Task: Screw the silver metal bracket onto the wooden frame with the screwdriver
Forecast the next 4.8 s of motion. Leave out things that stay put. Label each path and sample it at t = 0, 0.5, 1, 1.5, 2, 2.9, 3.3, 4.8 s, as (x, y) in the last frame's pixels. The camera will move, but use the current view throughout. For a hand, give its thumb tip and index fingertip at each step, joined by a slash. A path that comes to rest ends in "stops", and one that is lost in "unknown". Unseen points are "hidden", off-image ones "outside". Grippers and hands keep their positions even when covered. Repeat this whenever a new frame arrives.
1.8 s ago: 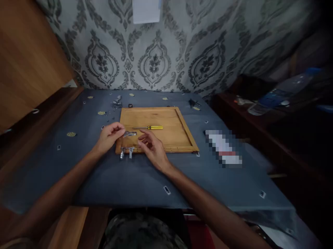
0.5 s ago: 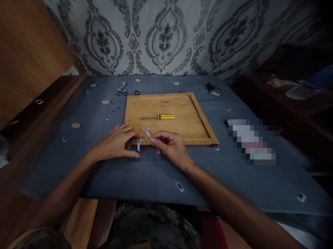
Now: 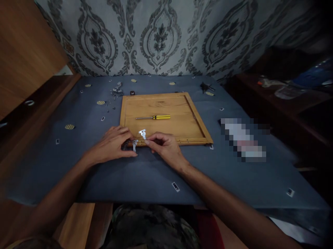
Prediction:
silver metal bracket: (143, 135) (144, 143) (144, 146) stops
left hand: (138, 154)/(133, 143) (135, 153)/(132, 144) (138, 157)/(133, 142) (143, 159)/(139, 143) (144, 156)/(139, 143) (142, 151)/(140, 144) (140, 150)/(140, 144) (145, 152)/(140, 144)
right hand: (141, 141)/(144, 144) (137, 150)/(142, 153) (136, 154)/(143, 157) (137, 154)/(143, 158) (139, 151)/(142, 156) (141, 152)/(140, 155) (148, 147)/(146, 149) (149, 150)/(142, 147)

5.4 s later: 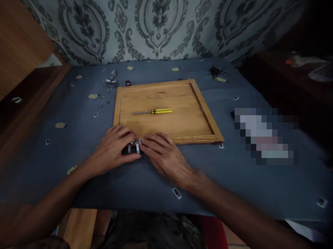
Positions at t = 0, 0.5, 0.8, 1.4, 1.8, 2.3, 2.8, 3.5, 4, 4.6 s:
left hand: (141, 153)/(136, 144) (140, 155)/(133, 143) (140, 156)/(132, 145) (141, 154)/(132, 145) (140, 154)/(134, 144) (141, 154)/(135, 144) (140, 154)/(134, 144) (140, 154)/(134, 144) (135, 148)/(131, 141) (105, 102)/(110, 104)

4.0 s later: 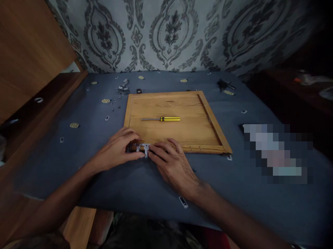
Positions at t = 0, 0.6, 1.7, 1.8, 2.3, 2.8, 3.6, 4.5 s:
left hand: (143, 152)/(139, 145) (117, 107)/(121, 109) (110, 102)/(115, 101) (111, 103)/(117, 101) (118, 103)/(116, 103) (115, 104)/(117, 104) (114, 104)/(114, 105) (145, 143)/(142, 143)

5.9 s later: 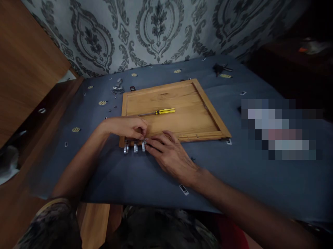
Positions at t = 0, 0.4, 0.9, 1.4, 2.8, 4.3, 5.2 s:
left hand: (143, 139)/(140, 140) (145, 139)/(141, 139) (145, 140)/(142, 139) (147, 140)/(143, 136) (146, 152)/(142, 143) stops
right hand: (151, 150)/(144, 148) (151, 151)/(143, 148) (151, 150)/(144, 149) (151, 151)/(142, 148) (150, 139)/(142, 139) (145, 140)/(141, 142) (143, 139)/(142, 142)

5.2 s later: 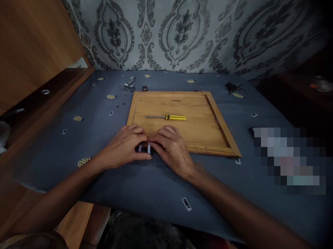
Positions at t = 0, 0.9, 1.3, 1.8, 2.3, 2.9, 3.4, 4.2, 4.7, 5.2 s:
right hand: (149, 141)/(147, 144) (149, 141)/(147, 144) (149, 142)/(148, 141) (150, 141)/(147, 143) (151, 142)/(148, 139) (149, 141)/(148, 144) (150, 143)/(146, 144) (150, 143)/(147, 146) (158, 140)/(156, 138) (183, 118)/(179, 114)

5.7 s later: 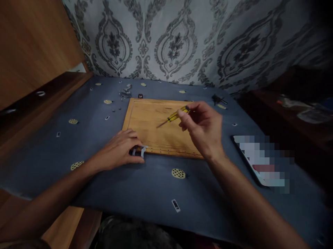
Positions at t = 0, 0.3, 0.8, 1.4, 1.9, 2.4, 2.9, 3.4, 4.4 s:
yellow and black screwdriver: (173, 117) (164, 129) (162, 133) (161, 134) (162, 133) (163, 133) (161, 134) (151, 129) (147, 133)
right hand: (175, 109)/(183, 112) (168, 117)/(174, 121) (166, 124)/(172, 127) (164, 126)/(169, 128) (165, 125)/(170, 127) (168, 123)/(173, 125) (162, 125)/(169, 127) (147, 125)/(146, 120) (137, 131)/(152, 126)

